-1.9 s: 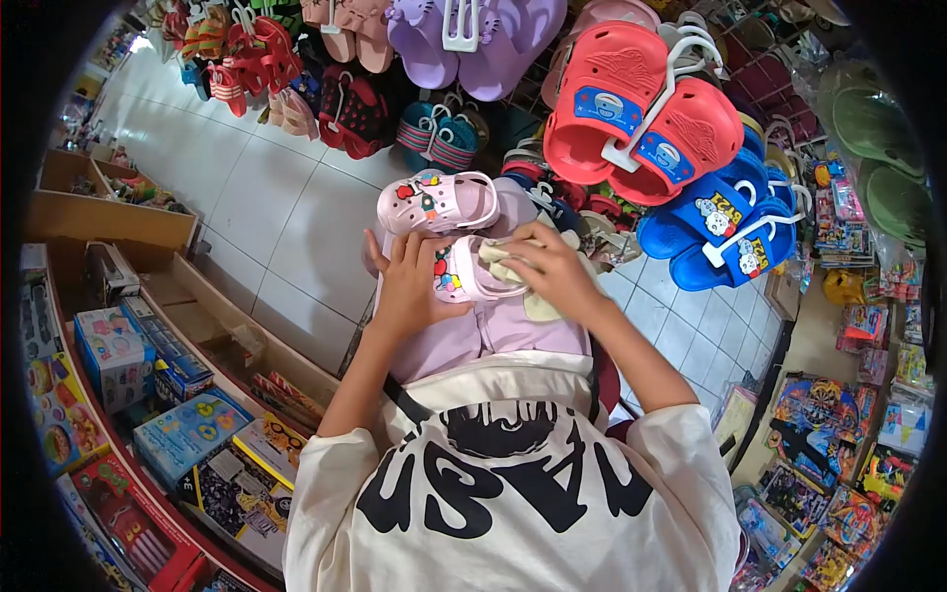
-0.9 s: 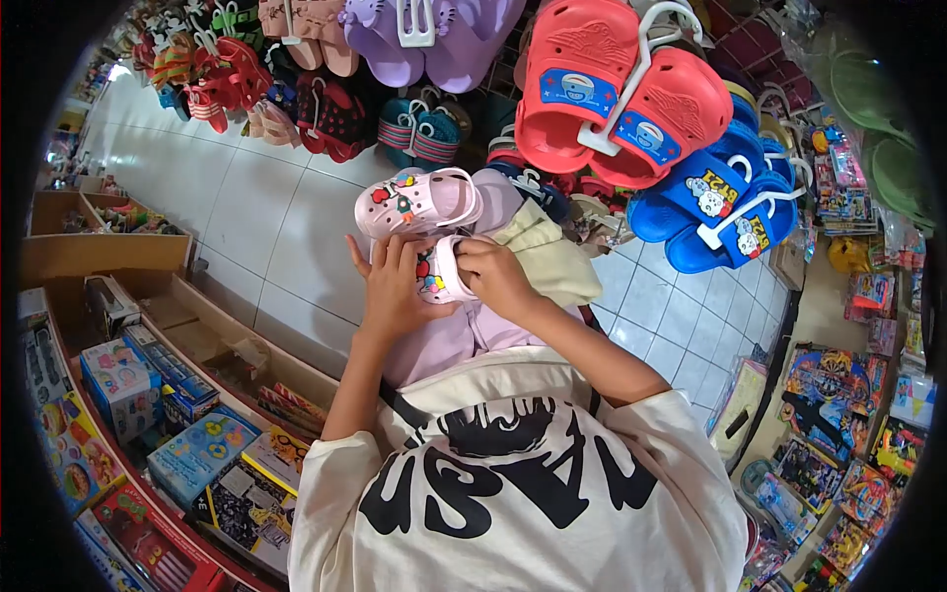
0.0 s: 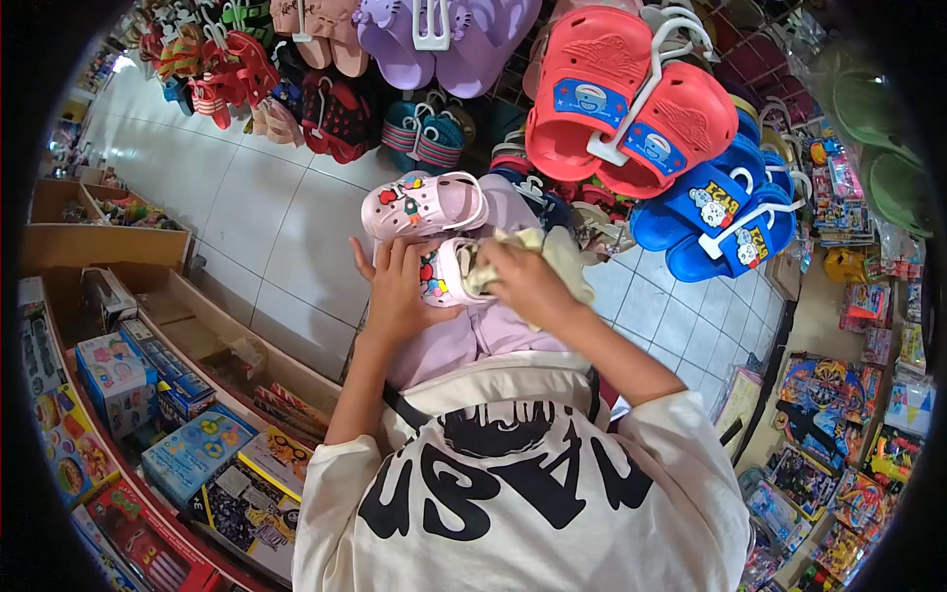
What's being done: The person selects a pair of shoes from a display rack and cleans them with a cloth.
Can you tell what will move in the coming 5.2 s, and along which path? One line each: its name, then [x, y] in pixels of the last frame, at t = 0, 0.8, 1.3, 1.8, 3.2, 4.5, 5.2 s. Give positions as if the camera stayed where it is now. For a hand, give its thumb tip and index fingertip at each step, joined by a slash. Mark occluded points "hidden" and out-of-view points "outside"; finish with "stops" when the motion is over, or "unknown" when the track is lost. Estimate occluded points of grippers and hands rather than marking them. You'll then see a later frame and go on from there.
pale yellow cloth: [536, 262] [529, 285] [524, 291] [531, 298] [516, 283] [526, 273] [661, 311]
right hand: [492, 285]/[480, 257] [547, 296]/[535, 258] [495, 290]/[481, 272] [478, 310]/[462, 270] [518, 317]/[493, 286] [569, 274]/[558, 267] [752, 332]/[734, 313]

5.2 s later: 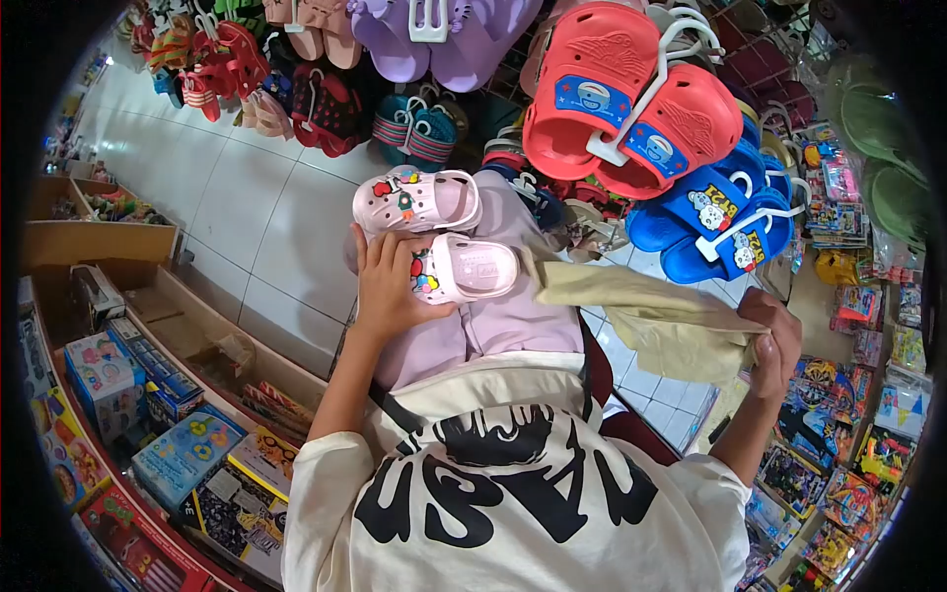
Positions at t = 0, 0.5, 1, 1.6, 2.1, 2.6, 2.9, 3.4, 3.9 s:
pale yellow cloth: [658, 315] [653, 268] [510, 269] [494, 250] [504, 253] [546, 262] [523, 258] [531, 269] [514, 258]
right hand: [750, 339]/[732, 319] [771, 274]/[742, 265] [491, 290]/[485, 236] [527, 287]/[488, 261] [516, 282]/[488, 271] [537, 280]/[550, 202] [523, 282]/[492, 267] [522, 268]/[509, 251] [521, 277]/[493, 263]

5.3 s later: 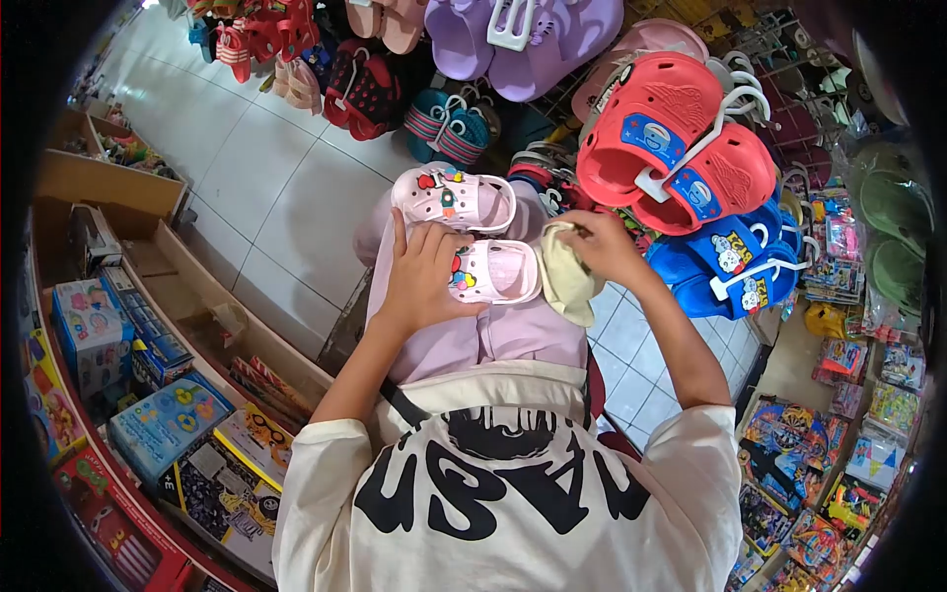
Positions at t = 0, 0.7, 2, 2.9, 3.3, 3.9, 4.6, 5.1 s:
pale yellow cloth: [565, 274] [566, 269] [524, 275] [558, 264] [564, 267] [581, 259] [577, 285] [558, 277]
pink clog with charms: [481, 272] [483, 272] hidden [481, 296] [478, 296] [481, 274] [478, 264] [477, 243]
left hand: [482, 302]/[465, 239] [482, 304]/[467, 241] [483, 299]/[457, 242] [479, 314]/[463, 267] [475, 320]/[461, 277] [479, 303]/[451, 242] [487, 301]/[452, 237] [494, 281]/[451, 216]
right hand: [556, 238]/[548, 224] [565, 248]/[553, 221] [508, 316]/[501, 301] [509, 281]/[491, 265] [565, 264]/[561, 240] [591, 251]/[576, 231] [535, 307]/[544, 277] [581, 306]/[581, 283]

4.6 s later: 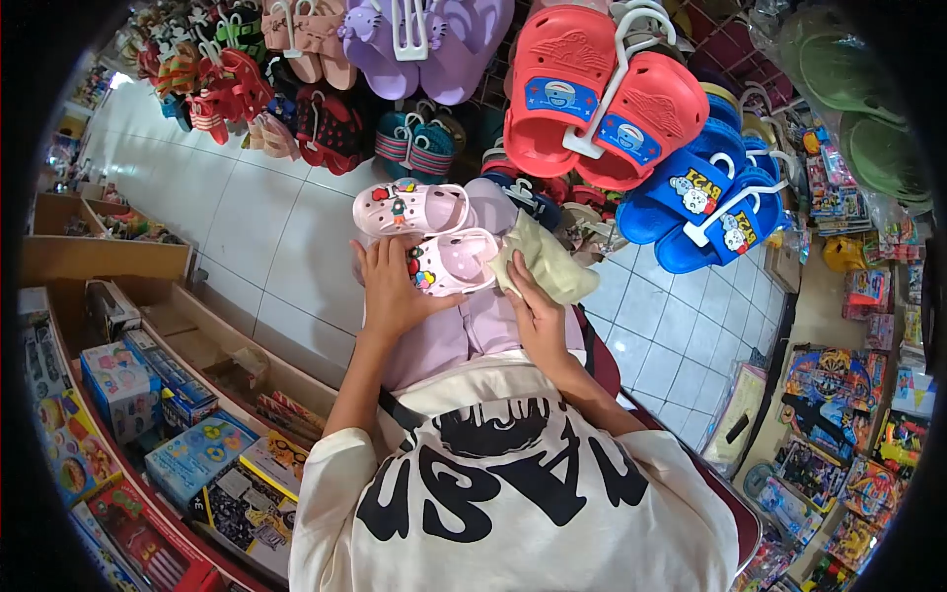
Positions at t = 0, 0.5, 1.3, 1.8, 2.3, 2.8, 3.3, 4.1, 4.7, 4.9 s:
pale yellow cloth: [545, 263] [511, 258] [525, 255] [540, 243] [533, 258] [523, 238] [491, 269] [423, 189] [420, 309] [422, 317]
pink clog with charms: [445, 263] [437, 249] [451, 240] [447, 245] [446, 246] [450, 259] [426, 269] [410, 270] stops
left hand: [460, 298]/[413, 243] [460, 277]/[410, 225] [463, 265]/[416, 221] [457, 264]/[419, 224] [458, 267]/[417, 222] [461, 301]/[419, 234] [440, 307]/[403, 239] [499, 337]/[497, 293] [404, 333]/[372, 292] [395, 335]/[402, 290]
right hand: [508, 294]/[509, 263] [543, 282]/[534, 259] [507, 268]/[490, 255] [546, 244]/[539, 226] [505, 286]/[486, 268] [538, 235]/[532, 216] [480, 310]/[454, 294] [487, 116]/[443, 100] [486, 290]/[496, 271] [465, 291]/[464, 246]

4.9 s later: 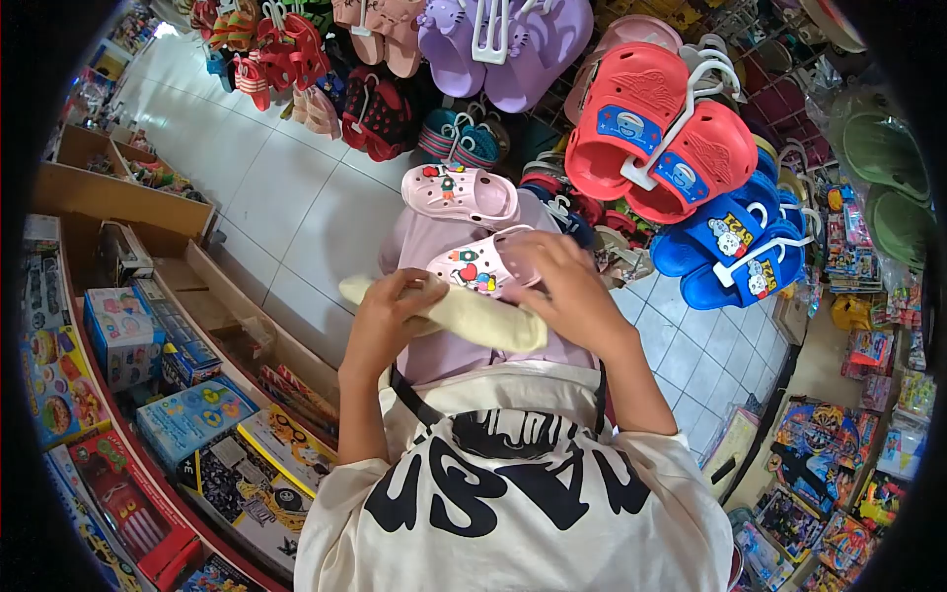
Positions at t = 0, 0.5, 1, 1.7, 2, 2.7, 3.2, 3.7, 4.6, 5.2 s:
pale yellow cloth: [459, 314] [430, 316] [406, 351] [315, 275] [401, 256] [357, 269] [402, 243] [396, 257] [391, 293] [406, 292]
left hand: [426, 327]/[441, 284] [401, 317]/[394, 292] [362, 345]/[357, 330] [238, 246]/[228, 220] [412, 280]/[367, 235] [243, 298]/[252, 284] [361, 230]/[364, 214] [367, 250]/[373, 234] [395, 264]/[392, 257] [467, 296]/[478, 258]
right hand: [509, 295]/[513, 252] [450, 355]/[460, 303] [494, 333]/[484, 312] [454, 262]/[424, 242] [361, 220]/[362, 202] [528, 187]/[491, 188] [395, 194]/[398, 151] [443, 274]/[422, 239] [449, 262]/[448, 205] [500, 296]/[490, 235]

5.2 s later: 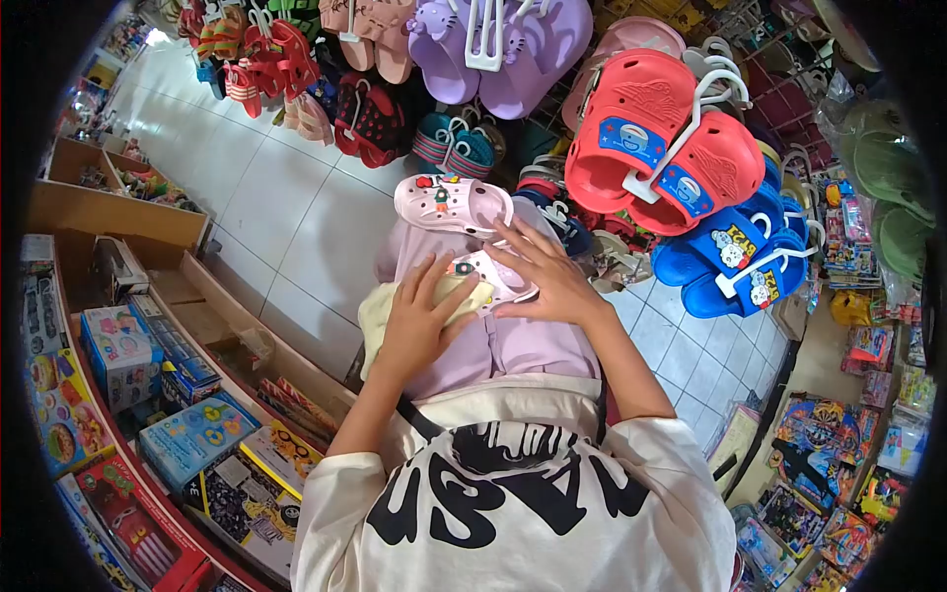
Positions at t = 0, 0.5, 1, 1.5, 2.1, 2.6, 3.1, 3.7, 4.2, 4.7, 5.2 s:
pale yellow cloth: [402, 311] [396, 298] [391, 294] [398, 277] [388, 286] [389, 279] [407, 278] [409, 274] [420, 257] [407, 259] [402, 257]
pink clog with charms: [485, 280] [477, 290] [479, 287] [476, 288] [477, 288] [481, 290] [482, 289] [474, 292] [468, 296] [477, 301] [481, 300]
left hand: [465, 312]/[475, 274] [456, 304]/[467, 278] [443, 310]/[459, 287] [429, 297]/[443, 274] [443, 309]/[455, 285] [465, 303]/[479, 270] [457, 302]/[467, 275] [452, 289]/[457, 263] [446, 273]/[448, 253] [463, 290]/[470, 274] [466, 290]/[479, 276]
right hand: [499, 312]/[488, 250] [490, 321]/[486, 259] [492, 322]/[487, 261] [491, 324]/[486, 262] [491, 322]/[487, 261] [489, 323]/[484, 258] [487, 322]/[488, 258] [486, 325]/[485, 263] [488, 327]/[490, 264] [494, 332]/[493, 288] [500, 335]/[490, 309]

